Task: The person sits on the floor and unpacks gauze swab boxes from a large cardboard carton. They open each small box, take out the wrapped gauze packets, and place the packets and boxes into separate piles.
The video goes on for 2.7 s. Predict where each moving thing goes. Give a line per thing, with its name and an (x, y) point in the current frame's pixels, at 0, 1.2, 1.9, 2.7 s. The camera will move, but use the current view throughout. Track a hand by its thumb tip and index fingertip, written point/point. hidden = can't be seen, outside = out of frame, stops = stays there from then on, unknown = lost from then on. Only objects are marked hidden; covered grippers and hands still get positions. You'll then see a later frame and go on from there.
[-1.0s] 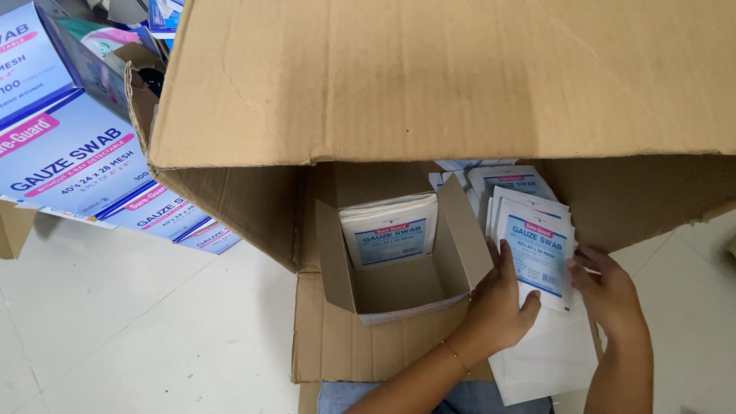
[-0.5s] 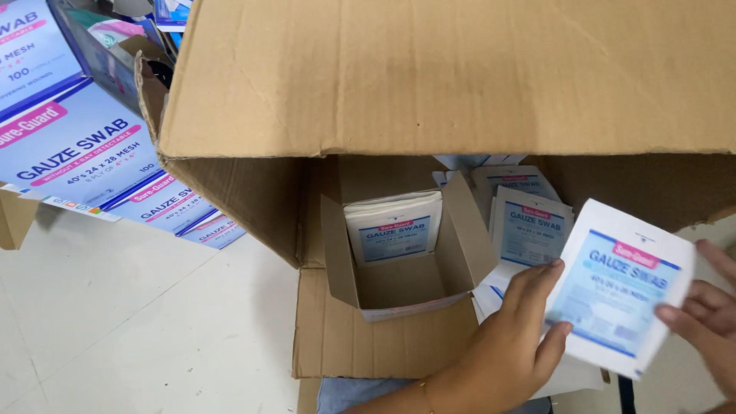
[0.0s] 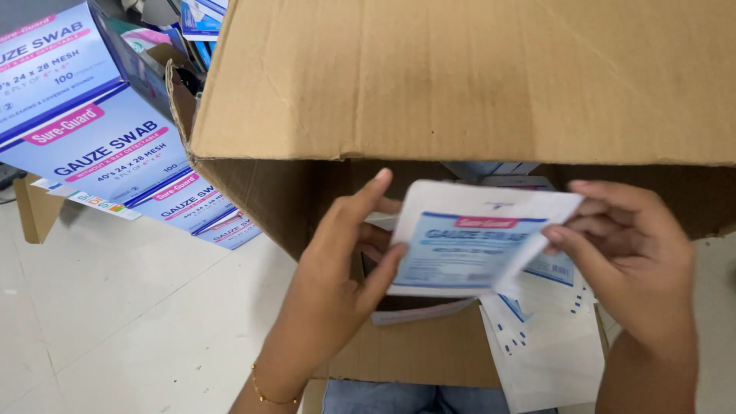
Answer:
stack of wrapped gauze swab packets: (474, 244) (406, 234) stops
stack of wrapped gauze swab packets: (549, 236) (549, 236) (539, 241) (549, 258)
left hand: (403, 249)/(385, 163) (363, 217)/(372, 221) (543, 315)/(523, 257) (551, 321)/(519, 263)
right hand: (558, 233)/(577, 188) (446, 212)/(450, 215) (571, 245)/(576, 236) (576, 267)/(594, 259)

